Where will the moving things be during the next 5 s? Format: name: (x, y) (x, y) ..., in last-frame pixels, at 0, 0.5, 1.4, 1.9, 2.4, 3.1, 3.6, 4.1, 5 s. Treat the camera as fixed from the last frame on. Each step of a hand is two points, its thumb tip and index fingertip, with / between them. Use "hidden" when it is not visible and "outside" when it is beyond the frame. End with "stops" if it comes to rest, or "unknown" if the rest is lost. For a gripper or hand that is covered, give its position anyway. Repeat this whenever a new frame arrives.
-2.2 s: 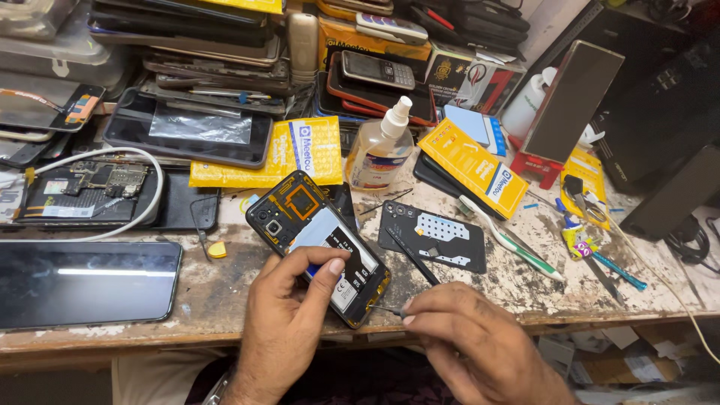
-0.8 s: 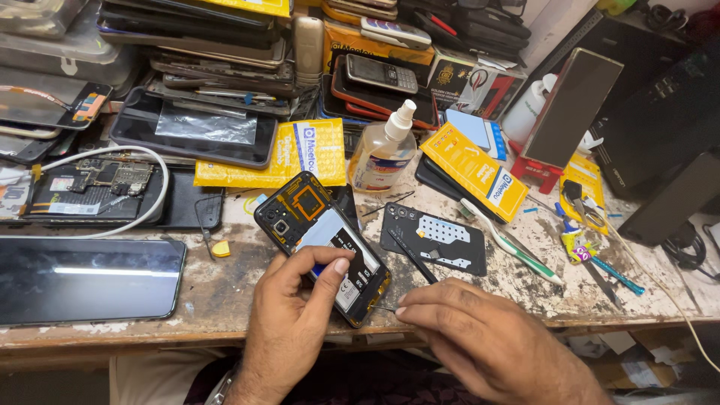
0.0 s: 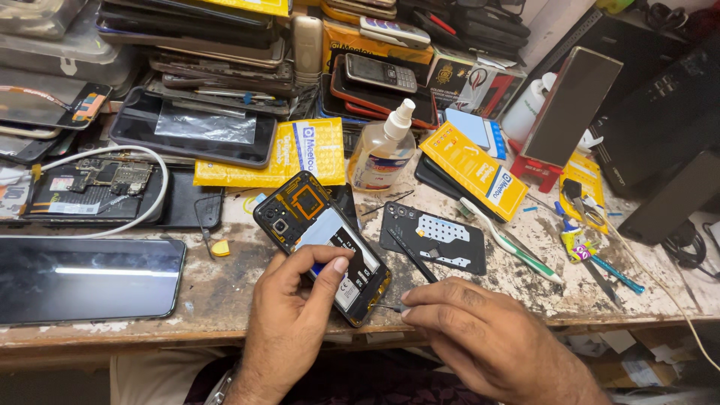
black smartphone with exposed battery: (323, 247) (321, 251) (324, 241) (326, 242) (324, 242) (346, 246) (336, 257) (340, 259) (327, 249)
silver precision screwdriver: (407, 311) (409, 315) (416, 300) (421, 307) (410, 309) (438, 323) (418, 325) (411, 264) (383, 253)
left hand: (341, 265)/(347, 257) (339, 268)/(345, 260) (344, 260)/(348, 252) (341, 260)/(348, 252) (340, 261)/(346, 255) (358, 262)/(365, 255) (347, 263)/(355, 258) (338, 262)/(354, 262) (330, 252)/(343, 251)
right hand: (428, 340)/(412, 315) (413, 340)/(404, 305) (423, 323)/(429, 294) (424, 332)/(431, 296) (416, 338)/(421, 306) (432, 341)/(429, 312) (414, 335)/(416, 307) (417, 281)/(427, 261) (388, 270)/(394, 252)

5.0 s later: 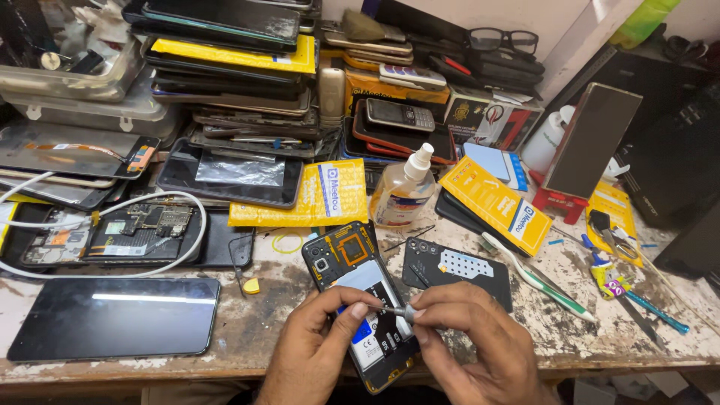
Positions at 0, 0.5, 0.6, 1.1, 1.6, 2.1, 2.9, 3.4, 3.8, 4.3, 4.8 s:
black smartphone with exposed battery: (361, 305) (354, 313) (351, 319) (353, 329) (356, 334) (357, 339) (354, 342) (353, 345) (355, 344) (357, 347) (358, 354)
silver precision screwdriver: (414, 314) (418, 293) (412, 289) (370, 267) (365, 274) (375, 277) (373, 277) (370, 279) (370, 283) (385, 280) (381, 284)
left hand: (364, 308)/(375, 306) (351, 316)/(304, 235) (351, 320)/(290, 235) (353, 338)/(299, 240) (357, 344)/(316, 242) (356, 349)/(311, 243) (354, 352)/(307, 245) (353, 355)/(307, 248) (357, 354)/(310, 248) (359, 354)/(314, 246) (357, 360)/(309, 252)
right hand: (419, 329)/(424, 315) (421, 309)/(429, 295) (417, 304)/(426, 290) (376, 288)/(379, 271) (376, 291)/(378, 274) (384, 297)/(388, 280) (382, 298)/(385, 282) (380, 301)/(383, 286) (385, 306)/(377, 291) (382, 300)/(392, 259) (393, 302)/(401, 262)

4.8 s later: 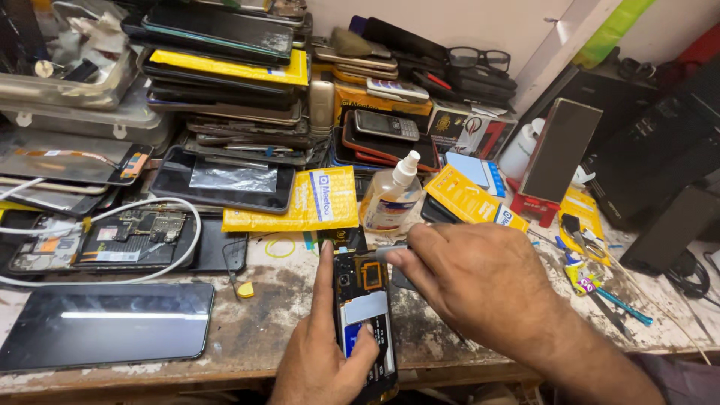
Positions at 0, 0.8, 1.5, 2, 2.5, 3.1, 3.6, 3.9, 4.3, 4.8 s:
black smartphone with exposed battery: (364, 325) (371, 328) (370, 319) (376, 319) (379, 292) (400, 293) (398, 295) (389, 305) (382, 308) (382, 310)
silver precision screwdriver: (388, 255) (395, 256) (383, 240) (391, 237) (508, 252) (534, 248) (537, 252) (463, 282) (449, 286) (445, 296)
left hand: (364, 331)/(319, 238) (372, 333)/(325, 241) (371, 325)/(326, 234) (377, 328)/(332, 238) (375, 296)/(332, 223) (398, 297)/(362, 235) (396, 299)/(385, 249) (393, 296)/(395, 276) (392, 298)/(394, 291) (391, 298)/(394, 289)
right hand: (398, 270)/(404, 237) (403, 264)/(412, 244) (394, 267)/(382, 238) (402, 256)/(400, 225) (499, 251)/(505, 241) (525, 246)/(530, 239) (526, 254)/(534, 241) (474, 283)/(484, 268) (454, 288)/(462, 273) (448, 307)/(463, 285)

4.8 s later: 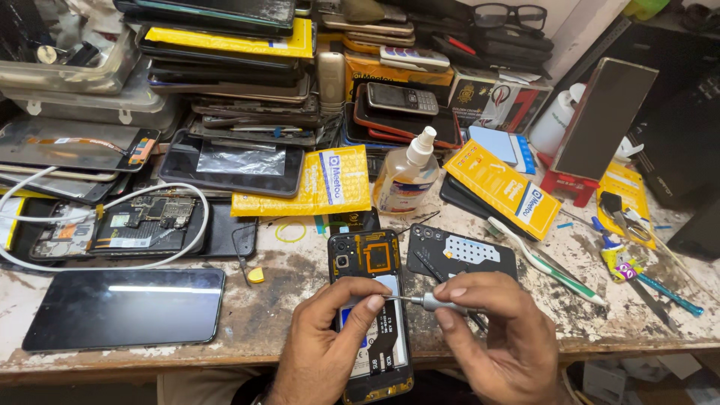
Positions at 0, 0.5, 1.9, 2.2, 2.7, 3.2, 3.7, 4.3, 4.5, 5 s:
black smartphone with exposed battery: (369, 314) (356, 319) (348, 322) (343, 324) (349, 326) (353, 326) (363, 326) (375, 327) (378, 323) (386, 291)
silver precision screwdriver: (439, 303) (379, 286) (340, 267) (331, 264) (347, 265) (346, 270) (367, 261) (380, 265) (447, 263) (548, 259)
left hand: (379, 300)/(384, 289) (351, 311)/(307, 226) (347, 321)/(304, 231) (342, 321)/(301, 230) (347, 323)/(304, 232) (349, 325)/(307, 233) (359, 324)/(317, 234) (370, 321)/(325, 240) (378, 316)/(333, 236) (379, 286)/(341, 223)
right hand: (443, 315)/(459, 292) (389, 302)/(395, 280) (355, 286)/(337, 255) (349, 280)/(336, 248) (357, 290)/(347, 259) (359, 294)/(351, 266) (366, 280)/(360, 247) (386, 280)/(379, 252) (407, 295)/(396, 272) (538, 262)/(551, 249)

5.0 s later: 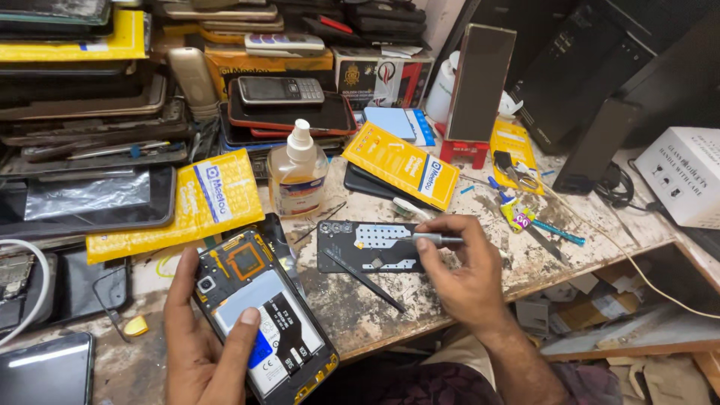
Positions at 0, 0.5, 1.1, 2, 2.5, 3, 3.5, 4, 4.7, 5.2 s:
black smartphone with exposed battery: (263, 318) (271, 317) (242, 338) (238, 342) (202, 307) (189, 316) (185, 320) (180, 325) (185, 317) (194, 317)
silver precision screwdriver: (431, 239) (435, 246) (336, 302) (311, 327) (344, 335) (290, 380) (279, 384) (279, 387) (260, 389) (271, 394)
left hand: (252, 316)/(192, 254) (264, 310)/(224, 258) (254, 336)/(262, 316) (249, 340)/(260, 320) (228, 343)/(193, 272) (216, 356)/(171, 279) (213, 360)/(170, 282) (210, 362)/(164, 286) (215, 354)/(167, 278) (224, 357)/(175, 281)
right hand: (423, 244)/(432, 227) (426, 248)/(435, 231) (333, 316)/(343, 284) (316, 344)/(319, 319) (353, 346)/(358, 325) (306, 393)/(302, 381) outside/(269, 366) outside/(290, 364) outside/(252, 397) outside

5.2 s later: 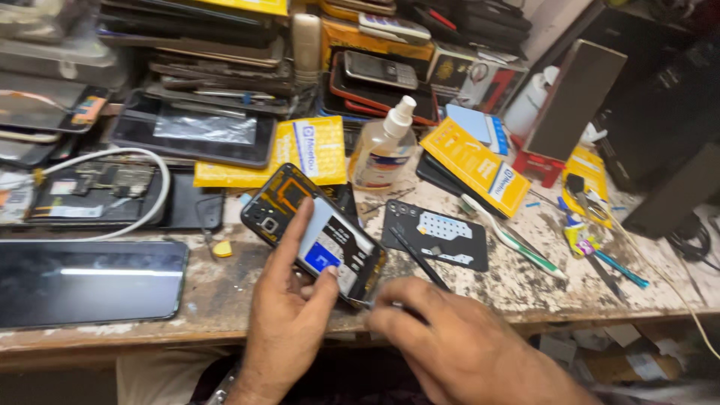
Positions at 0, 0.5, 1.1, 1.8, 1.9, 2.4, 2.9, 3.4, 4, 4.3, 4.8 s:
black smartphone with exposed battery: (315, 236) (334, 234) (338, 223) (336, 230) (336, 229) (337, 229) (341, 238) (338, 240) (338, 248) (323, 229) (314, 232)
silver precision screwdriver: (379, 307) (408, 297) (464, 248) (507, 211) (504, 211) (504, 209) (433, 241) (422, 249) (409, 257) (435, 270) (402, 287)
left hand: (332, 274)/(305, 203) (353, 271)/(327, 203) (356, 262)/(332, 199) (350, 261)/(330, 200) (350, 260)/(328, 200) (354, 258)/(339, 207) (359, 256)/(364, 241) (353, 254)/(357, 247) (351, 261)/(355, 245) (345, 258)/(333, 210) (334, 266)/(323, 208)
right hand: (403, 348)/(371, 321) (405, 308)/(407, 279) (414, 312)/(398, 277) (500, 212)/(515, 201) (497, 210)/(511, 200) (496, 211)/(510, 196) (433, 250)/(455, 224) (422, 263)/(445, 239) (414, 274)/(433, 251) (438, 281)/(454, 262) (408, 302)/(417, 284)

